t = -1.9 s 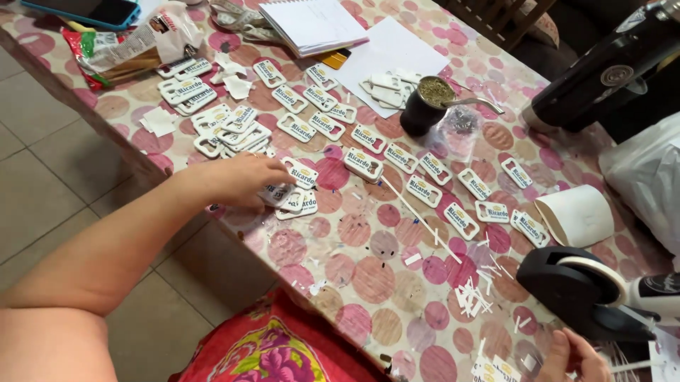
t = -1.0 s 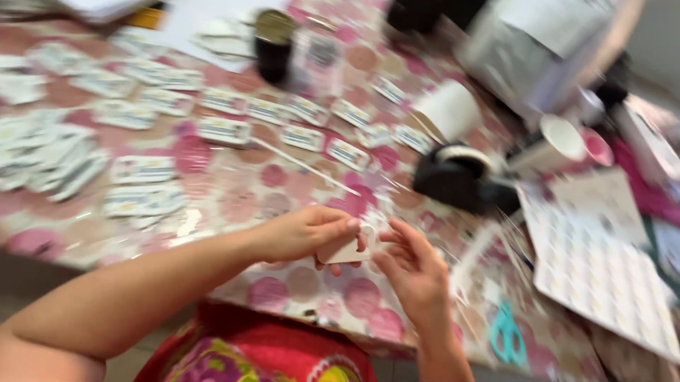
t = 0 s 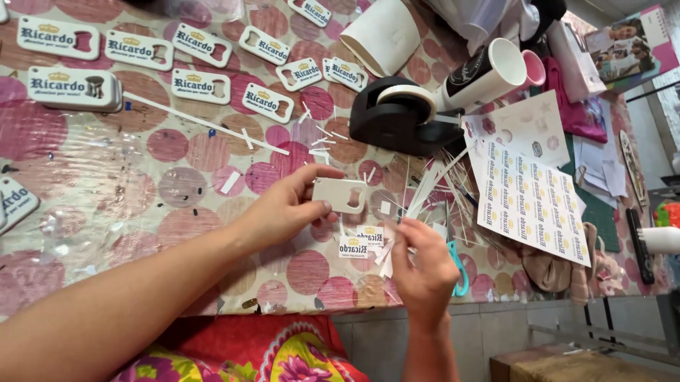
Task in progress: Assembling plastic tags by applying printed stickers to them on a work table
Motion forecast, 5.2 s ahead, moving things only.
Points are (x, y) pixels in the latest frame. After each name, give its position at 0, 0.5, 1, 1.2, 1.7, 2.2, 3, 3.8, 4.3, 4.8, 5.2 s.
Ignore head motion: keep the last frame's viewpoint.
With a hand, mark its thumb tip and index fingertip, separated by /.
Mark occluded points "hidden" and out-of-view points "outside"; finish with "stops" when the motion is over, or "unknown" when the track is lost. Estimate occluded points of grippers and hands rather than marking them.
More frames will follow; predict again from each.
white plastic bottle-opener tag: (339, 195) (342, 199) (345, 208) (346, 207) (348, 211) (348, 211) (345, 203) stops
small printed paper label: (391, 223) (353, 211) (343, 211) (343, 210) (344, 212) (343, 212) (341, 204) stops
left hand: (327, 209)/(341, 174) (334, 223)/(343, 183) (336, 216)/(351, 190) (334, 213)/(347, 190) (340, 216)/(350, 196) (339, 211)/(348, 198) (336, 205)/(344, 186) (334, 216)/(345, 184) stops
right hand: (397, 233)/(398, 227) (365, 214)/(365, 211) (355, 210)/(381, 194) (351, 211)/(379, 191) (351, 215)/(372, 197) (347, 217)/(368, 196) (352, 217)/(372, 190) stops

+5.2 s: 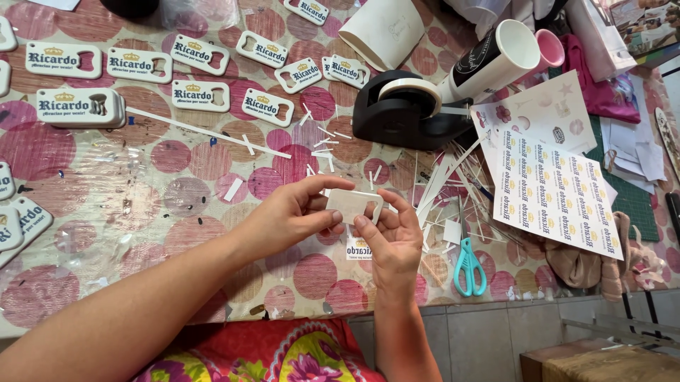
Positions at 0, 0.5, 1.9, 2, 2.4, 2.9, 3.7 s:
right hand: (358, 219)/(382, 191) (358, 219)/(382, 191) (357, 220)/(381, 193) (357, 220)/(382, 193) (358, 221)/(381, 194) (376, 219)/(383, 196) (362, 220)/(381, 200)

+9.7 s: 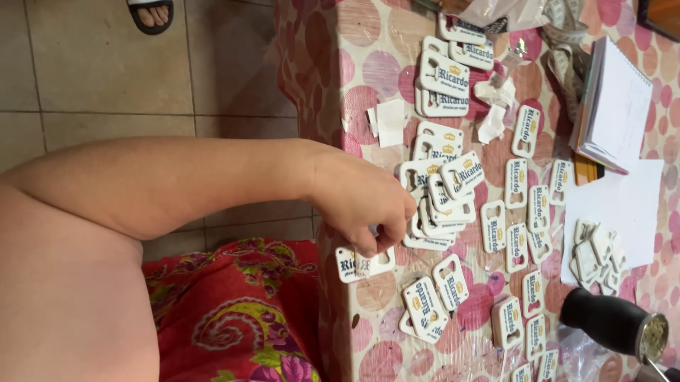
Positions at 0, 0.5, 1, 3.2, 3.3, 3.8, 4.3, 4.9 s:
left hand: (373, 252)/(371, 248) (369, 250)/(367, 244) (370, 254)/(368, 247) outside outside outside outside outside

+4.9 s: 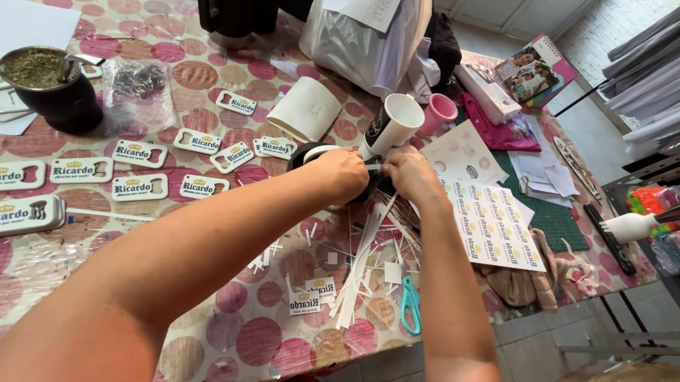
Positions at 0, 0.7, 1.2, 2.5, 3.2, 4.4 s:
white plastic bottle-opener tag: (317, 201) (306, 212) (275, 227) (272, 236) (271, 245) (167, 145)
small printed paper label: hidden (300, 214) (270, 230) (266, 238) (265, 245) (161, 144)
short strip of adhesive tape: (374, 166) (385, 211) (278, 229) (276, 237) (272, 241) (171, 144)
left hand: (358, 184)/(350, 187) (303, 221)/(305, 208) (272, 239)/(271, 234) (266, 251)/(269, 245) (270, 249)/(270, 250) (168, 147)/(164, 155)
right hand: (385, 167)/(385, 167) (373, 234)/(390, 209) (280, 236)/(283, 235) (273, 248)/(300, 251) (270, 268)/(269, 252) (312, 252)/(313, 240)

